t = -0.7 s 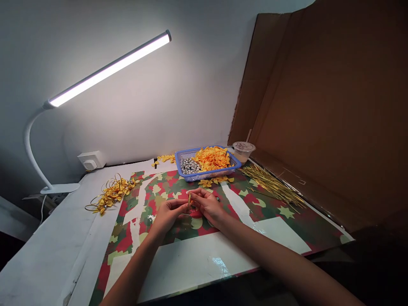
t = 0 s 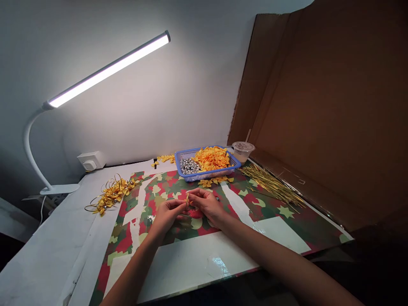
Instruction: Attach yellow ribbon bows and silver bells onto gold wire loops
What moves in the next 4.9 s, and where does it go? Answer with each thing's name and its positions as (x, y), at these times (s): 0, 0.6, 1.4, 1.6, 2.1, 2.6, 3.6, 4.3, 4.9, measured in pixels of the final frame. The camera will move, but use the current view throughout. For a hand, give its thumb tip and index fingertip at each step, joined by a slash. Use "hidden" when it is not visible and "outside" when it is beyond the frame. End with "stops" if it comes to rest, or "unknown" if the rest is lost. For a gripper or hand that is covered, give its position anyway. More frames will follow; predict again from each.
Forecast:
left hand: (191, 203)/(190, 205) (190, 203)/(190, 206) (190, 203)/(189, 206) (190, 204)/(189, 206) (190, 204)/(189, 207) (192, 201)/(187, 202) (189, 198)/(185, 189) (188, 200)/(186, 196) (189, 201)/(187, 197)
right hand: (188, 194)/(188, 195) (187, 201)/(185, 199) (188, 198)/(188, 200) (188, 198)/(188, 201) (188, 201)/(190, 202) (198, 186)/(199, 189) (188, 203)/(191, 205) (191, 198)/(192, 200) (191, 195)/(191, 197)

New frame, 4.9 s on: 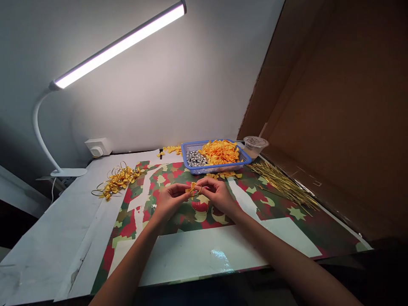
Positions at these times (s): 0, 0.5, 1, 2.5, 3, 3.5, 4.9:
yellow ribbon bow on a gold wire loop: (193, 189) (193, 190) (193, 191) (189, 188) (177, 181) (165, 179) (190, 186)
left hand: (194, 192)/(191, 189) (192, 189)/(191, 191) (192, 191)/(191, 190) (189, 188)/(178, 189) (175, 183)/(172, 182) (166, 179)/(156, 188) (187, 189)/(183, 185)
right hand: (196, 187)/(196, 189) (195, 189)/(196, 192) (196, 190)/(197, 193) (199, 189)/(201, 192) (200, 194)/(201, 201) (208, 183)/(206, 186) (201, 185)/(206, 186)

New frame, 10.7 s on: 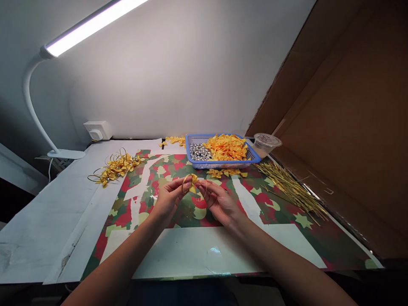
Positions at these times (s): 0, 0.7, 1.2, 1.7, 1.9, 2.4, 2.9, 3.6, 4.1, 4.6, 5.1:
yellow ribbon bow on a gold wire loop: (193, 181) (194, 182) (193, 182) (193, 181) (193, 181) (193, 182) (194, 184) (191, 181) (193, 182) (191, 185) (193, 195)
left hand: (194, 184)/(191, 179) (194, 184)/(191, 178) (193, 184)/(190, 179) (193, 183)/(189, 179) (193, 183)/(185, 181) (193, 185)/(190, 180) (196, 186)/(193, 180) (192, 184)/(189, 177) (191, 183)/(189, 177) (192, 185)/(185, 181) (196, 189)/(183, 188)
right hand: (202, 183)/(202, 180) (202, 183)/(202, 181) (202, 183)/(201, 182) (200, 183)/(202, 182) (201, 181)/(203, 181) (202, 180)/(203, 180) (201, 183)/(202, 181) (200, 181)/(200, 181) (199, 180)/(199, 180) (197, 188)/(190, 182) (196, 188)/(193, 193)

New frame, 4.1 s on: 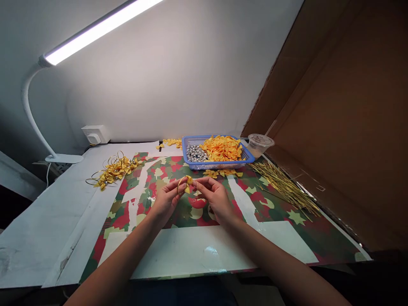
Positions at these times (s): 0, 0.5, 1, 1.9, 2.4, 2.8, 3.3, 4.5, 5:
yellow ribbon bow on a gold wire loop: (189, 183) (187, 186) (189, 196) (195, 200) (195, 201) (195, 199) (189, 191) (184, 182) (186, 184)
left hand: (187, 184)/(185, 179) (188, 186)/(181, 183) (192, 190)/(180, 190) (197, 199)/(181, 196) (197, 200)/(182, 197) (195, 196)/(180, 197) (188, 190)/(173, 193) (182, 183)/(174, 184) (182, 187)/(181, 185)
right hand: (194, 181)/(195, 181) (192, 189)/(186, 184) (192, 189)/(189, 194) (230, 164)/(230, 165) (221, 169)/(220, 172) (196, 186)/(196, 188) (201, 185)/(196, 184) (204, 178)/(206, 178) (193, 187)/(201, 187)

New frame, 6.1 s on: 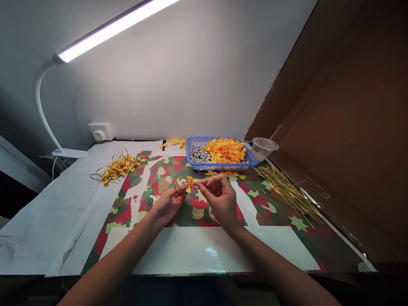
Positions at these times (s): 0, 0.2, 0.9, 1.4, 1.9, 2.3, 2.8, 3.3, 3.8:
left hand: (185, 186)/(185, 182) (185, 186)/(185, 182) (182, 185)/(183, 181) (182, 184)/(182, 181) (183, 184)/(182, 180) (184, 184)/(181, 181) (183, 184)/(181, 181) (184, 184)/(181, 181) (186, 183)/(177, 186)
right hand: (198, 184)/(209, 188) (198, 183)/(210, 187) (198, 185)/(201, 186) (198, 185)/(201, 187) (198, 185)/(202, 187) (198, 184)/(203, 186) (198, 183)/(205, 183) (197, 184)/(204, 185) (197, 185)/(204, 187)

